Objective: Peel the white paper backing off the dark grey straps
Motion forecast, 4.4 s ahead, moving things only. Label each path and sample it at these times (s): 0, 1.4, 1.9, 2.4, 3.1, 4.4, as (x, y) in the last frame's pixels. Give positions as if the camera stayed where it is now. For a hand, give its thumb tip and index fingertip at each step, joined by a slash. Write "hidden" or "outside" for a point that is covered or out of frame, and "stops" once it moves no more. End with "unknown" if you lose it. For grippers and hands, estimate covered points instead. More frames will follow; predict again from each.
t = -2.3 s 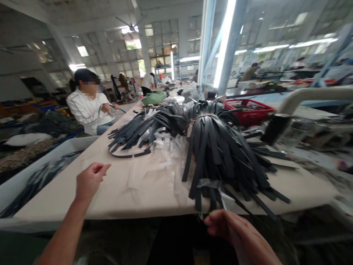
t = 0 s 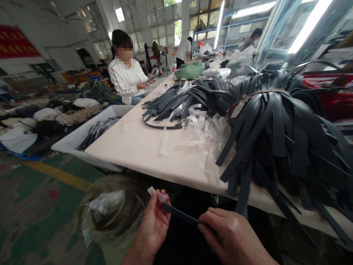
dark grey strap: (182, 216) (184, 206) (169, 231) (171, 219) (176, 208) (179, 209)
translucent white backing strip: (155, 194) (157, 194) (134, 190) (141, 185) (155, 190) (168, 199)
left hand: (156, 195)/(156, 193) (163, 201)/(162, 196) (144, 203)/(145, 196) (157, 203)/(158, 200) (167, 201)/(168, 200) (174, 206)/(176, 203)
right hand: (203, 222)/(202, 232) (196, 211)/(200, 216) unknown

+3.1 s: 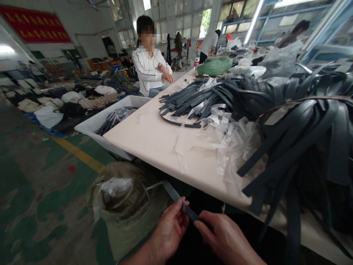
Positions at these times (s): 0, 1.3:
translucent white backing strip: (167, 187) (180, 199)
left hand: (179, 201)/(180, 200) (186, 208)/(188, 205)

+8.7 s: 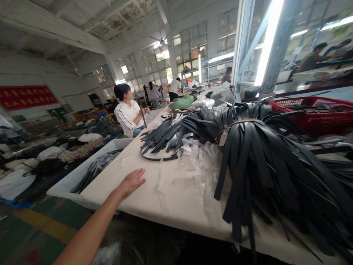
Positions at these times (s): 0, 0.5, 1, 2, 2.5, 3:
dark grey strap: hidden hidden (202, 262) (199, 243) (199, 264) (194, 264)
translucent white backing strip: (161, 184) (161, 184) (168, 204) (163, 207) (169, 203) (171, 206)
left hand: (144, 179)/(145, 171) (167, 223)/(166, 211) (160, 252)/(167, 251) (175, 235)/(175, 238) (182, 232)/(186, 234) (183, 238)/(189, 244)

